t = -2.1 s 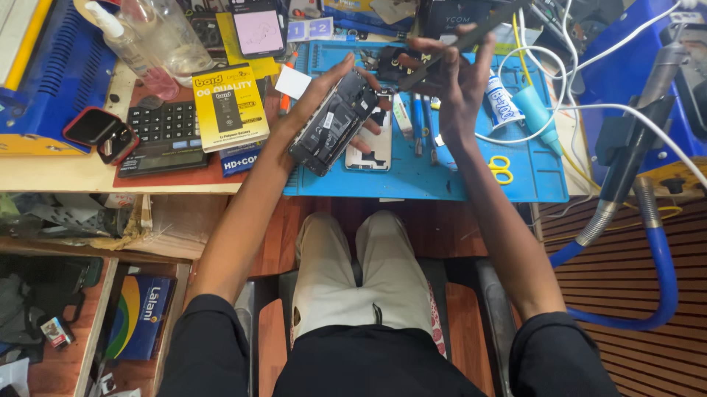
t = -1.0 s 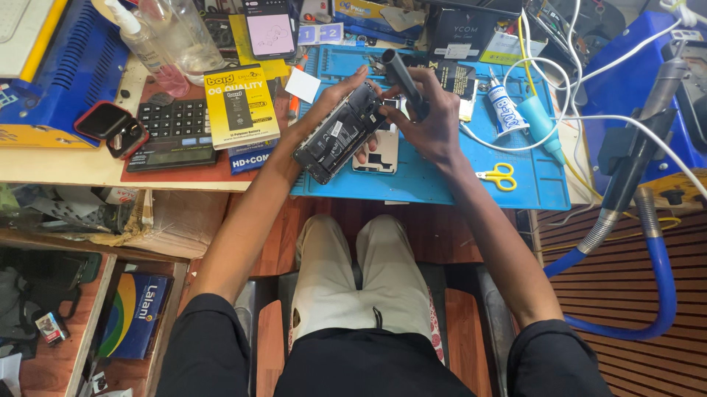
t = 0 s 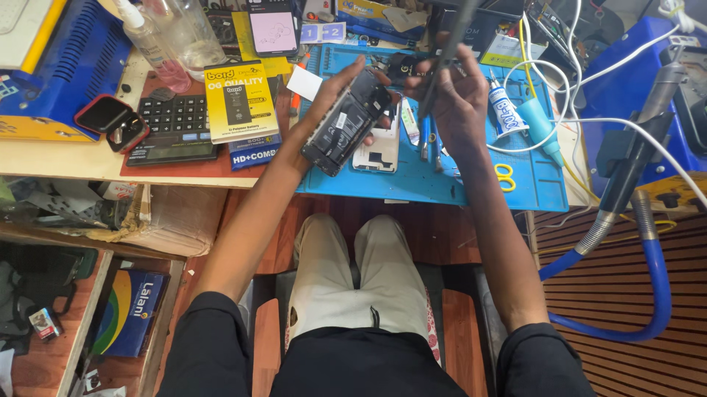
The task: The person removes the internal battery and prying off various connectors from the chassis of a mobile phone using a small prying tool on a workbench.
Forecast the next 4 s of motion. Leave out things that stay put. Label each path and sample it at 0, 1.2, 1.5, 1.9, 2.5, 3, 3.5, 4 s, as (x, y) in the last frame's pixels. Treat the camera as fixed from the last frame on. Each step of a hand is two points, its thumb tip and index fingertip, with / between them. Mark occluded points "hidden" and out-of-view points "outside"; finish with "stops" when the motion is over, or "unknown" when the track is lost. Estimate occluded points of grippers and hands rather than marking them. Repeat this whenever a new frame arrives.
opened black phone chassis: (347, 121) (350, 136) stops
dark grey electric screwdriver: (451, 50) (466, 91) (468, 91) (469, 83) stops
black motherboard cover plate: (370, 92) (374, 107) stops
left hand: (356, 57)/(384, 83) (367, 70)/(388, 98) (363, 75)/(384, 92) (364, 71)/(387, 87) stops
right hand: (442, 72)/(443, 37) (427, 92)/(455, 79) (428, 92)/(457, 78) (435, 86)/(464, 70) (433, 84)/(465, 68) (440, 86)/(470, 69) stops

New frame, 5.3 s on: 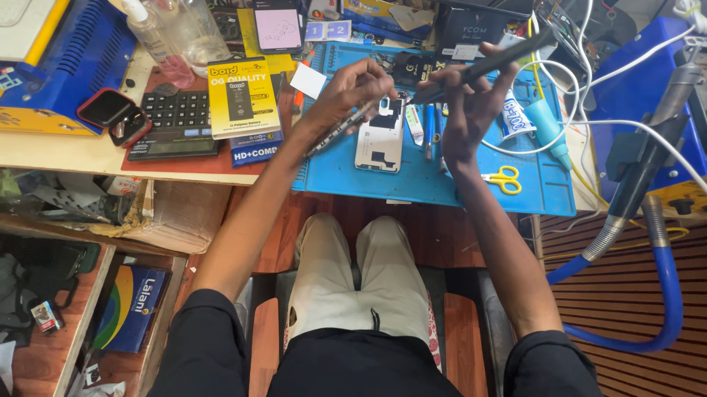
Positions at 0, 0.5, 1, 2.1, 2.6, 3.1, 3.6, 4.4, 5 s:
opened black phone chassis: (342, 126) (348, 137) (359, 125) (360, 125) (356, 126) (357, 125) (356, 126) (356, 122) (346, 142)
dark grey electric screwdriver: (484, 66) (478, 65) (481, 83) (472, 90) (471, 91) (470, 90) (471, 88) (477, 82) (462, 69)
left hand: (385, 84)/(383, 88) (404, 98)/(394, 92) (371, 66)/(398, 81) (368, 64)/(399, 84) (368, 63)/(398, 84) (369, 62)/(397, 83) (369, 63)/(397, 86) (371, 62)/(396, 85) (405, 121)/(390, 98)
right hand: (453, 72)/(487, 49) (446, 71)/(477, 50) (445, 86)/(474, 70) (434, 90)/(462, 76) (434, 91)/(463, 76) (433, 89)/(461, 76) (434, 89)/(462, 75) (441, 84)/(474, 67) (449, 72)/(511, 45)

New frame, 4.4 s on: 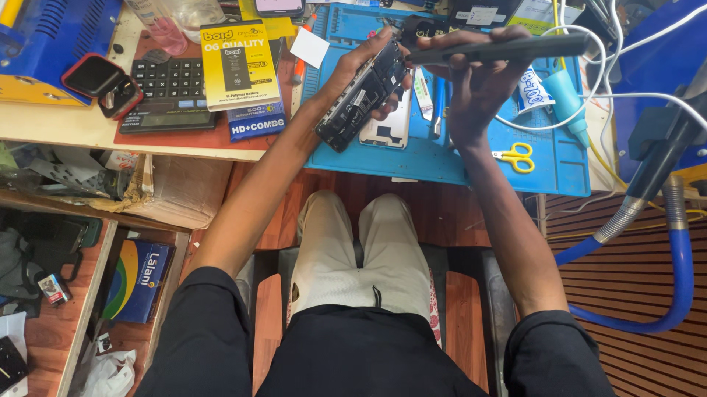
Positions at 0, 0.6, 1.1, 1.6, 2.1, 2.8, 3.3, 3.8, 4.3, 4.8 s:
opened black phone chassis: (361, 96) (351, 118) (354, 102) (359, 96) (356, 93) stops
dark grey electric screwdriver: (497, 50) (479, 35) (482, 33) (485, 50) (477, 51) (477, 53) (494, 48) (490, 49) stops
left hand: (379, 27)/(406, 54) (415, 94)/(398, 70) (401, 60)/(394, 63) (374, 28)/(405, 52) (367, 24)/(401, 56) (368, 26)/(401, 59) (383, 17)/(411, 52) (382, 20)/(406, 53) stops
right hand: (457, 51)/(494, 32) (466, 38)/(535, 8) (467, 37)/(531, 1) (447, 54)/(478, 36) (439, 57)/(469, 39) (438, 58)/(468, 40) (451, 54)/(485, 33) stops

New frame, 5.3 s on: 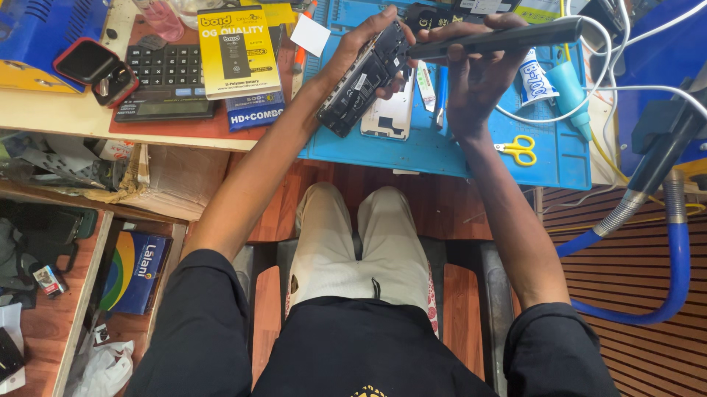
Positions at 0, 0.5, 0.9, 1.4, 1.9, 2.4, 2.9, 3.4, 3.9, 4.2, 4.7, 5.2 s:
opened black phone chassis: (365, 79) (351, 105) (357, 71) (363, 87) (364, 90) (365, 94) (362, 95) (360, 93) (360, 91) (361, 91) (361, 89) (354, 87)
dark grey electric screwdriver: (497, 40) (485, 27) (513, 25) (487, 49) (482, 57) (475, 66) (476, 66) (476, 67) (475, 67) (476, 67) (476, 67) (489, 33)
black motherboard cover plate: (390, 47) (387, 42) (384, 38) (391, 55) (391, 56) (389, 61) (386, 61) (385, 61) (385, 59) (386, 59) (386, 58) hidden
left hand: (384, 10)/(411, 43) (422, 70)/(404, 54) (381, 5)/(401, 37) (385, 16)/(409, 44) (387, 19)/(411, 45) (384, 17)/(413, 43) (385, 17)/(411, 47) (385, 16)/(413, 46) (385, 16)/(412, 44) (385, 15)/(410, 44) (385, 15)/(409, 44) (406, 33)/(402, 40)
right hand: (453, 47)/(492, 17) (466, 33)/outside (474, 33)/(514, 5) (454, 51)/(485, 38) (444, 61)/(480, 48) (433, 62)/(468, 58) (435, 62)/(469, 56) (434, 63)/(468, 58) (434, 66)/(468, 59) (433, 66)/(468, 59) (434, 65)/(469, 56) (447, 38)/(486, 13)

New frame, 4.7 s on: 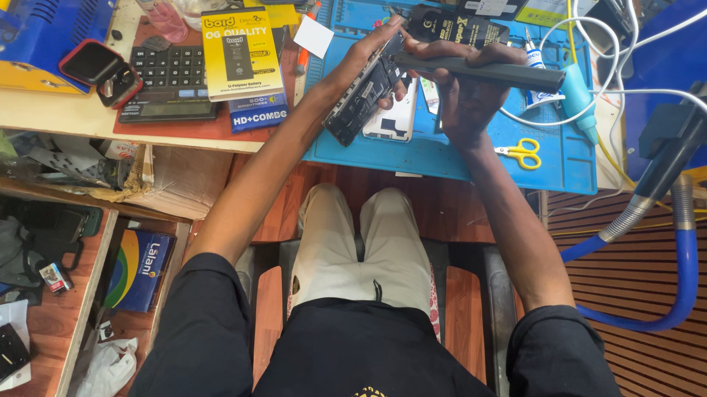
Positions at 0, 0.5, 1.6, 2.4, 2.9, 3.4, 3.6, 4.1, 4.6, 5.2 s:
opened black phone chassis: (365, 92) (358, 90) (374, 86) (369, 74) (365, 73) (363, 70) (364, 75) (368, 80) stops
dark grey electric screwdriver: (481, 71) (494, 36) (517, 54) (484, 69) (430, 116) (397, 129) (432, 117) (468, 28) (427, 45) (427, 45)
black motherboard cover plate: (390, 61) hidden (399, 54) (383, 32) (375, 30) (371, 27) (373, 29) (391, 36) (394, 40) (436, 37)
left hand: (390, 17)/(413, 46) (410, 36)/(407, 42) (384, 13)/(415, 35) outside/(397, 12) outside/(389, 12) outside/(387, 13) outside/(389, 15) (370, 4)/(404, 27) (371, 6)/(408, 29) (361, 3)/(407, 28)
right hand: (438, 68)/(474, 59) (452, 41)/(492, 16) (477, 50)/(515, 31) (440, 63)/(482, 51) (394, 102)/(411, 102) (381, 119)/(385, 113) (403, 92)/(408, 93) (459, 38)/(476, 6) (421, 53)/(431, 20) (453, 41)/(454, 17)

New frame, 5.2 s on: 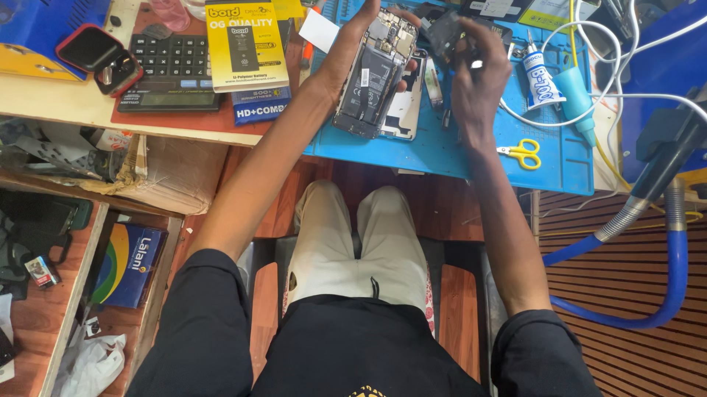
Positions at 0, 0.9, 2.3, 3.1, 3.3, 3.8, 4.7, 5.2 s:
opened black phone chassis: (376, 75) (379, 79) (380, 91) stops
left hand: outside/(415, 25) outside/(419, 27) (366, 3)/(427, 35) (371, 4)/(423, 36) (389, 15)/(423, 36) (391, 15)/(423, 35) stops
right hand: (461, 40)/(463, 16) (411, 68)/(418, 56) (400, 77)/(409, 70) (406, 75)/(410, 62) (406, 78)/(407, 61) (405, 76)/(407, 61) (406, 74)/(410, 63) (407, 77)/(416, 69)

